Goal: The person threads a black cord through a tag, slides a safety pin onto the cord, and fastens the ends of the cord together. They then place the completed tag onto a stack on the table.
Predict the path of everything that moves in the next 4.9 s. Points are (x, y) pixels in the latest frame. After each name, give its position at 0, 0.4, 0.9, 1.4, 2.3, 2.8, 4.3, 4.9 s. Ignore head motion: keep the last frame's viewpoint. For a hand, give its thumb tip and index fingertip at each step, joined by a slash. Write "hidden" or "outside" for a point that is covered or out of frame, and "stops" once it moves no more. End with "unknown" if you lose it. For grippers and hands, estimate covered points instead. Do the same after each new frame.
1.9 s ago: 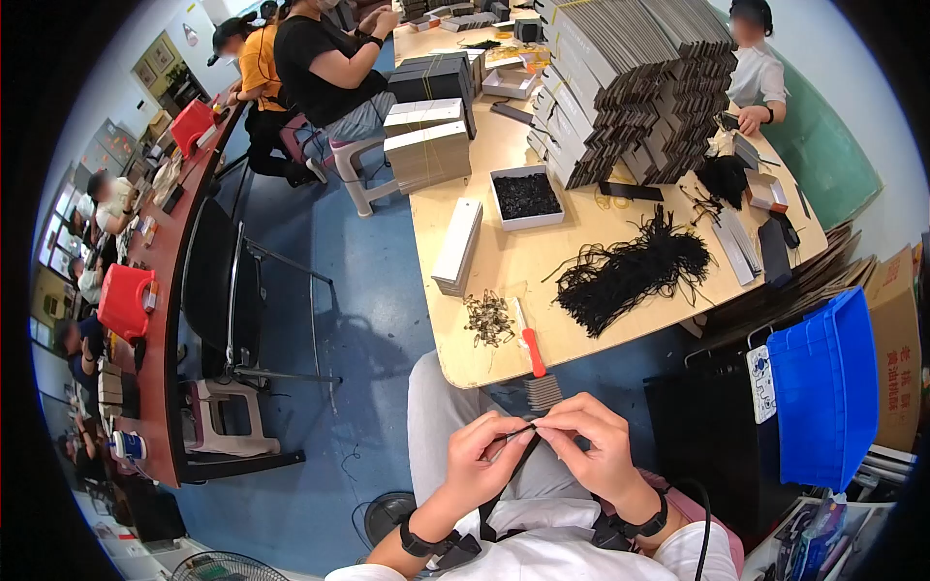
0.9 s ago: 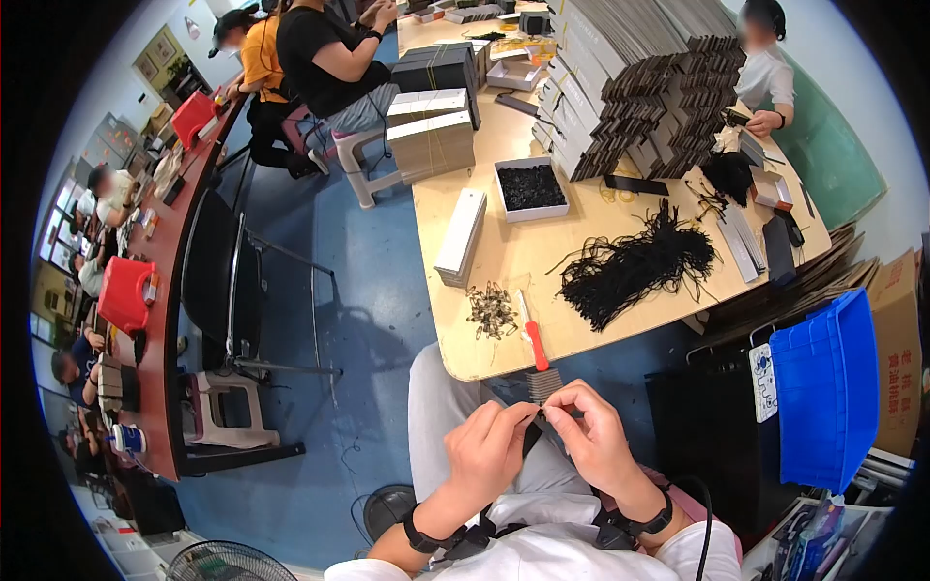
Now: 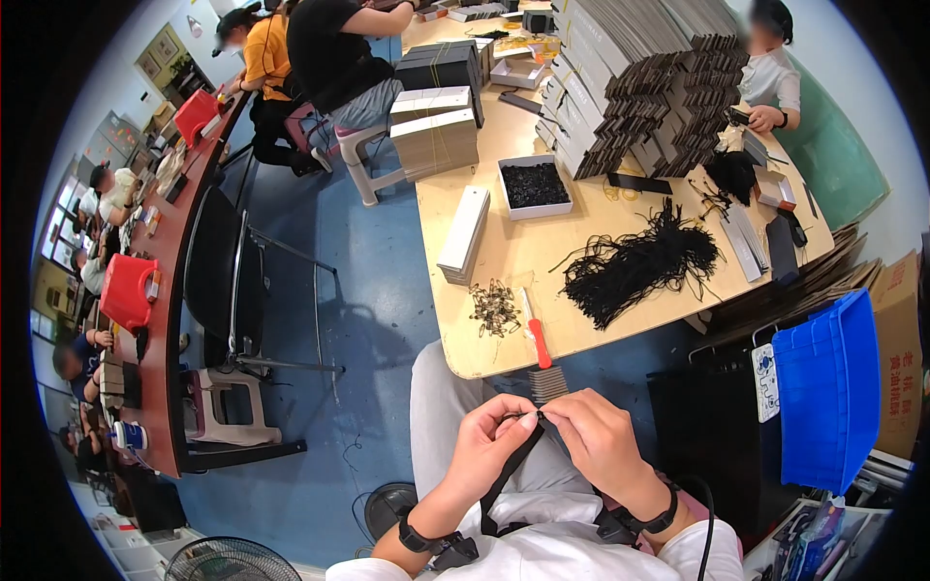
black cord with safety pin: (536, 414) (537, 413) (537, 418) (538, 427) (549, 445) (556, 444) (574, 465) (572, 458)
left hand: (537, 418)/(536, 413) (536, 414)/(537, 408) (540, 418)/(541, 412) (537, 428)/(536, 425) (540, 441)/(539, 428) (521, 453)/(534, 434) (562, 468)/(568, 461) (550, 461)/(563, 454)
right hand: (554, 416)/(554, 407) (557, 421)/(553, 406) (561, 416)/(561, 410) (566, 429)/(561, 418) (568, 449)/(572, 444) (581, 451)/(576, 439) (575, 473)/(591, 455) (583, 461)/(585, 453)

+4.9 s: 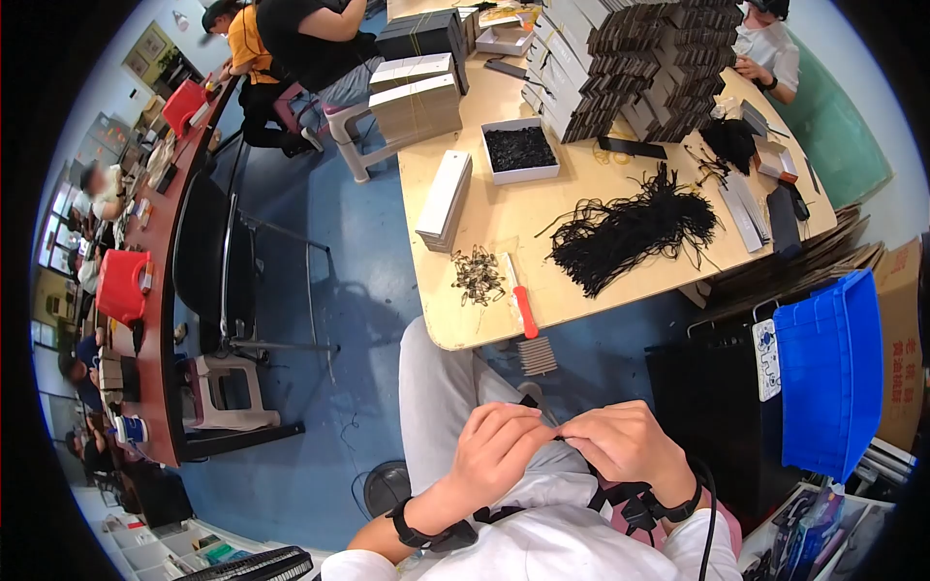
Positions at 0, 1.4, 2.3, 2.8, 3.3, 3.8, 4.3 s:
black cord with safety pin: (558, 436) (561, 435) (570, 436) (554, 439) (544, 447) (544, 441) (539, 392)
left hand: (534, 438)/(548, 431) (534, 442)/(548, 429) (545, 441)/(552, 420) (504, 419)/(509, 401) (498, 420)/(498, 391) (493, 402)/(494, 376) (526, 396)/(530, 364)
right hand: (570, 439)/(572, 430) (574, 434)/(574, 431) (590, 436)/(589, 431) (600, 432)/(601, 431) (594, 451)/(595, 449) (600, 447)/(603, 444) (621, 388)/(620, 394)

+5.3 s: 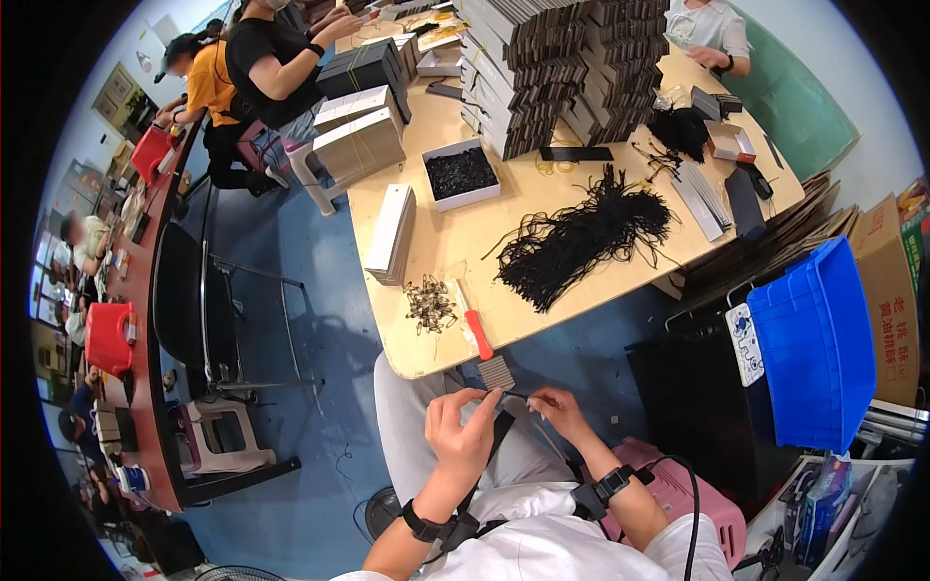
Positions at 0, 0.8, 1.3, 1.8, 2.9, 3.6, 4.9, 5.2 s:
black cord with safety pin: (516, 395) (519, 401) (522, 401) (530, 411) (536, 439) (504, 436) (671, 209) (665, 158)
left hand: (486, 407)/(496, 393) (497, 407)/(498, 403) (498, 403)/(496, 396) (500, 416)/(498, 414) (522, 450)/(528, 443) (471, 431)/(468, 416) (407, 366)/(406, 347) (411, 399)/(409, 383)
right hand: (530, 402)/(527, 404) (534, 404)/(530, 406) (539, 409)/(535, 410) (564, 417)/(561, 410) (537, 455)/(543, 419) (517, 461)/(512, 449) (703, 238)/(688, 224) (708, 220)/(714, 201)

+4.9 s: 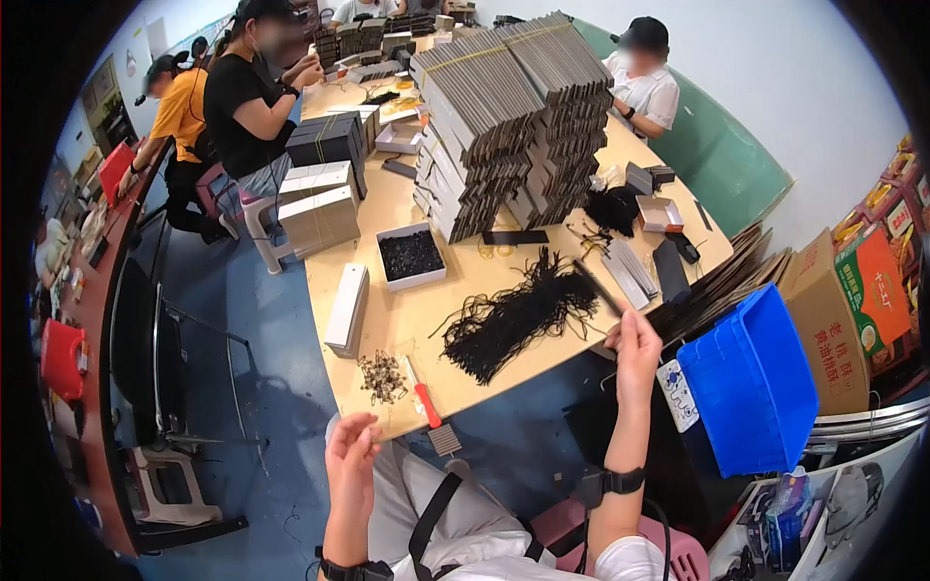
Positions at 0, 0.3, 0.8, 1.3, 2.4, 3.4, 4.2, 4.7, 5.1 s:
black cord with safety pin: (599, 289) (596, 240) hidden hidden hidden hidden hidden hidden hidden
black cord: hidden hidden hidden (437, 337) (400, 408) (411, 434) (446, 443) (436, 462) (442, 479)
small metal safety pin: hidden hidden hidden hidden (388, 417) (403, 433) (449, 482) (422, 454) hidden
left hand: (368, 433)/(365, 416) (371, 462)/(369, 448) (364, 418)/(362, 407) (360, 391)/(352, 389) (390, 427)/(375, 408) (398, 431)/(402, 430) (442, 484)/(451, 483) (414, 457)/(422, 461) (428, 483)/(435, 482)
right hand: (626, 313)/(613, 302) (634, 293)/(640, 275) (579, 310)/(578, 305) (438, 337)/(435, 324) (407, 414)/(405, 395) (420, 433)/(419, 426) (453, 421)/(455, 412) (468, 477)/(471, 475) (469, 484)/(458, 467)

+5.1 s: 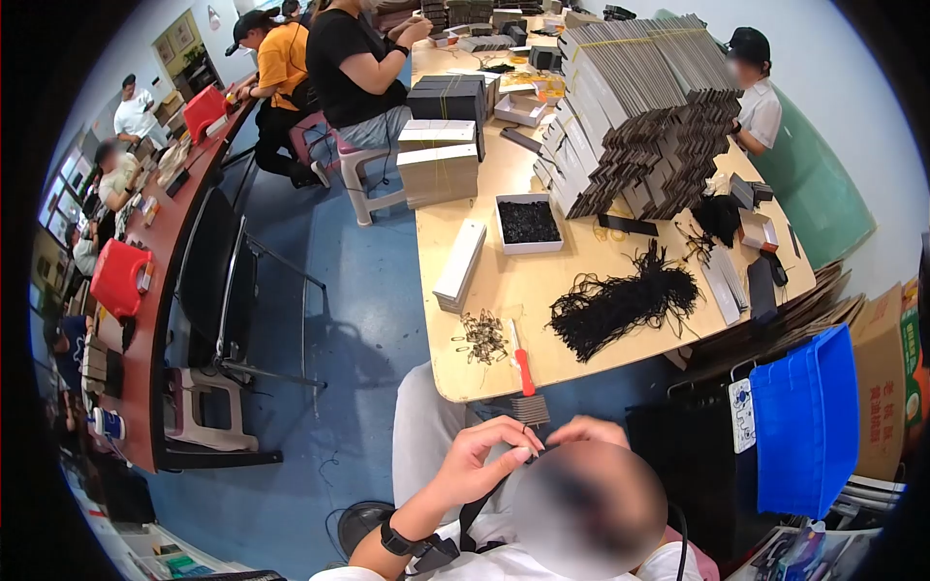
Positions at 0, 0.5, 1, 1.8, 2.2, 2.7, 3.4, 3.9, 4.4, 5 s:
black cord: (533, 447) (534, 435) (536, 455) (532, 460) (529, 456) (531, 428) (529, 445) (525, 455) (519, 446) (522, 436)
right hand: (555, 457)/(549, 438) (547, 465)/(551, 460) (536, 466)/(542, 455) (528, 469)/(536, 453) (533, 452)/(537, 448) (544, 432)/(545, 431) (543, 439)/(544, 437) (533, 452)/(537, 448) (535, 449)/(536, 440) (537, 442)/(538, 434)

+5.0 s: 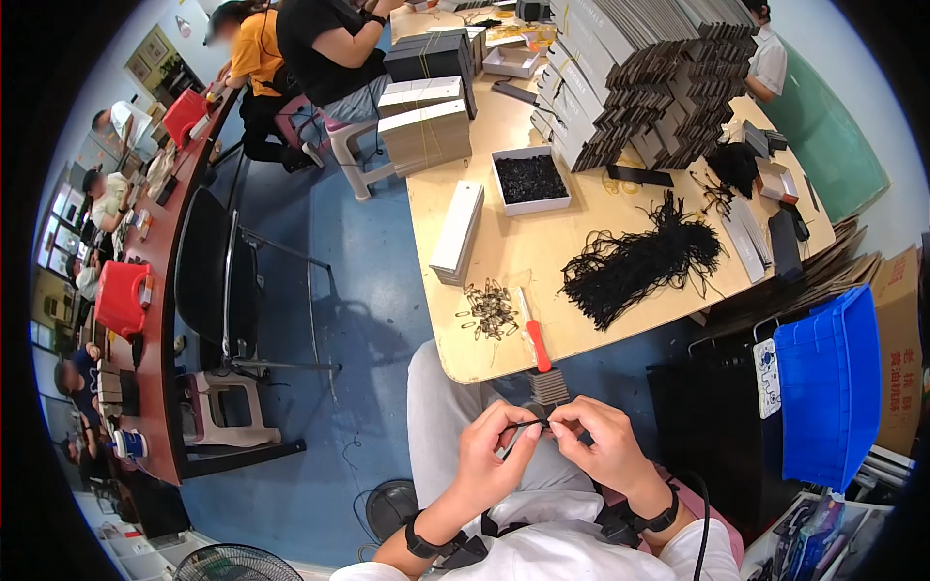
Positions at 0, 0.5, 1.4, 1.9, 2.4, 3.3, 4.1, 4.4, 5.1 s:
black cord: (538, 423) (540, 425) (538, 427) (542, 427) (538, 430) (544, 437) (542, 448) (531, 442) (554, 406)
left hand: (539, 429)/(534, 422) (541, 431)/(537, 422) (542, 431)/(545, 425) (543, 428)/(546, 425) (543, 429)/(544, 426) (535, 428)/(524, 414) (496, 448)/(504, 430) (462, 430)/(474, 411) (540, 414)/(535, 402)
right hand: (555, 428)/(556, 420) (557, 427)/(563, 421) (568, 435)/(559, 418) (563, 431)/(561, 420) (566, 429)/(563, 419) (555, 442)/(560, 434) (583, 457)/(583, 448) (584, 454)/(584, 449) (622, 406)/(621, 405)

